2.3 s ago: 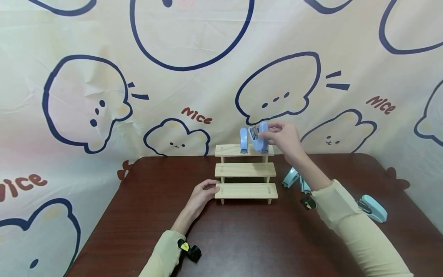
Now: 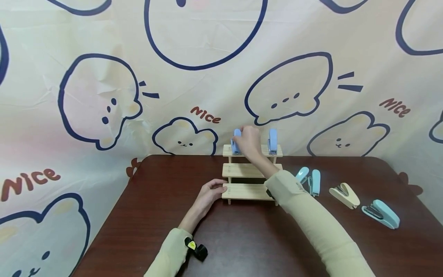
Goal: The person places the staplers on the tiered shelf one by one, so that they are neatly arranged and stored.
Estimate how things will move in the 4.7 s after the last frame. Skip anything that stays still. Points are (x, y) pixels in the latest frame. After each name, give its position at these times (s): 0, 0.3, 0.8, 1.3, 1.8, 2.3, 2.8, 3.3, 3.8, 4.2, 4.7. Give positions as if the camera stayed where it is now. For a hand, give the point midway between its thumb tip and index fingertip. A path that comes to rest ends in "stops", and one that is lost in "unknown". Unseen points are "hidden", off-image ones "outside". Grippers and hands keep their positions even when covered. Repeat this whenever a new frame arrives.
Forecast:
right hand: (231, 139) (227, 136) (228, 132) (275, 141) (304, 163) (310, 162) (312, 164) (316, 163) (317, 163) (313, 169) (313, 172)

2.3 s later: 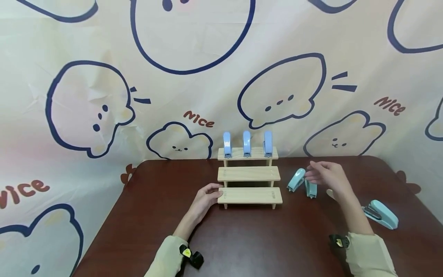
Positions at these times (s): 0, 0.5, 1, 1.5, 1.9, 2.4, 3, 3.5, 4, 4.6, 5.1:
turquoise stapler: (311, 187) (311, 187) (311, 187) (311, 187) (311, 187) (312, 184) (312, 185) (314, 186) (319, 174) (310, 166) (297, 161)
right hand: (306, 163) (308, 165) (312, 164) (313, 164) (310, 170) (310, 174) (306, 179) (311, 178) (316, 166) (310, 155) (297, 150)

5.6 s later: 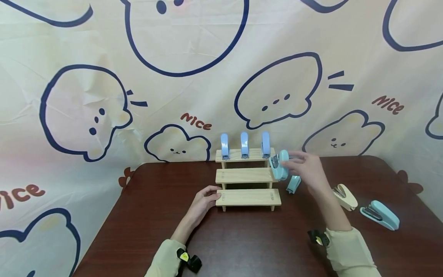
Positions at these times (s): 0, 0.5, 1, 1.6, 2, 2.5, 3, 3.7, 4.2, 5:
turquoise stapler: (280, 166) (273, 171) (270, 173) (269, 172) (268, 171) stops
right hand: (279, 157) (271, 161) (268, 164) (266, 167) (265, 165) (262, 164) (276, 163) (343, 173) (364, 190) (362, 201)

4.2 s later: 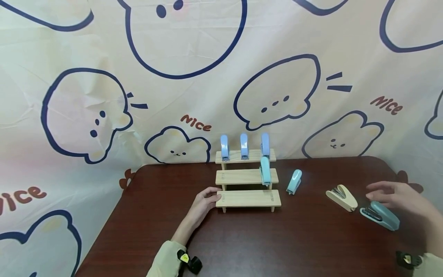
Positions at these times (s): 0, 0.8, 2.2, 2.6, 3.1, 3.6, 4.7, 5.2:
turquoise stapler: (381, 216) (381, 216) hidden (378, 210) (378, 202) (377, 191) (365, 177) (335, 168)
right hand: (363, 190) (362, 201) unknown

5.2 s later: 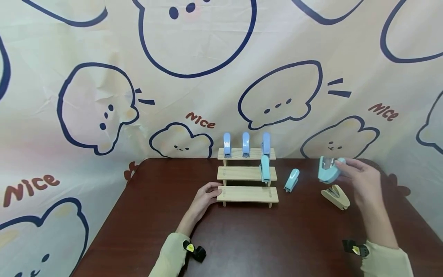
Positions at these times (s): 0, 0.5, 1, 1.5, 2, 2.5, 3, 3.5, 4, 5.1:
turquoise stapler: (330, 171) (310, 167) (293, 162) (272, 161) (260, 165) (253, 167) (250, 170) (248, 170) stops
right hand: (333, 162) (312, 157) (295, 150) (273, 149) (258, 153) (250, 157) (245, 160) (242, 159) (241, 162) (246, 156)

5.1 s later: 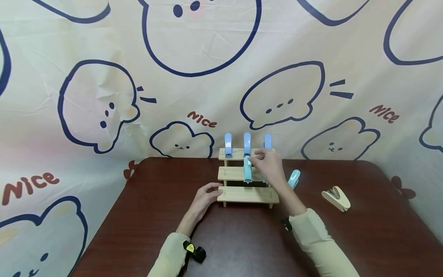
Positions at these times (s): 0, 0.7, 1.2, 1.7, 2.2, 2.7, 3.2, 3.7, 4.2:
right hand: (247, 156) (281, 154) (293, 161) (295, 170) (289, 176) (281, 178) (284, 179) (286, 179) (292, 180)

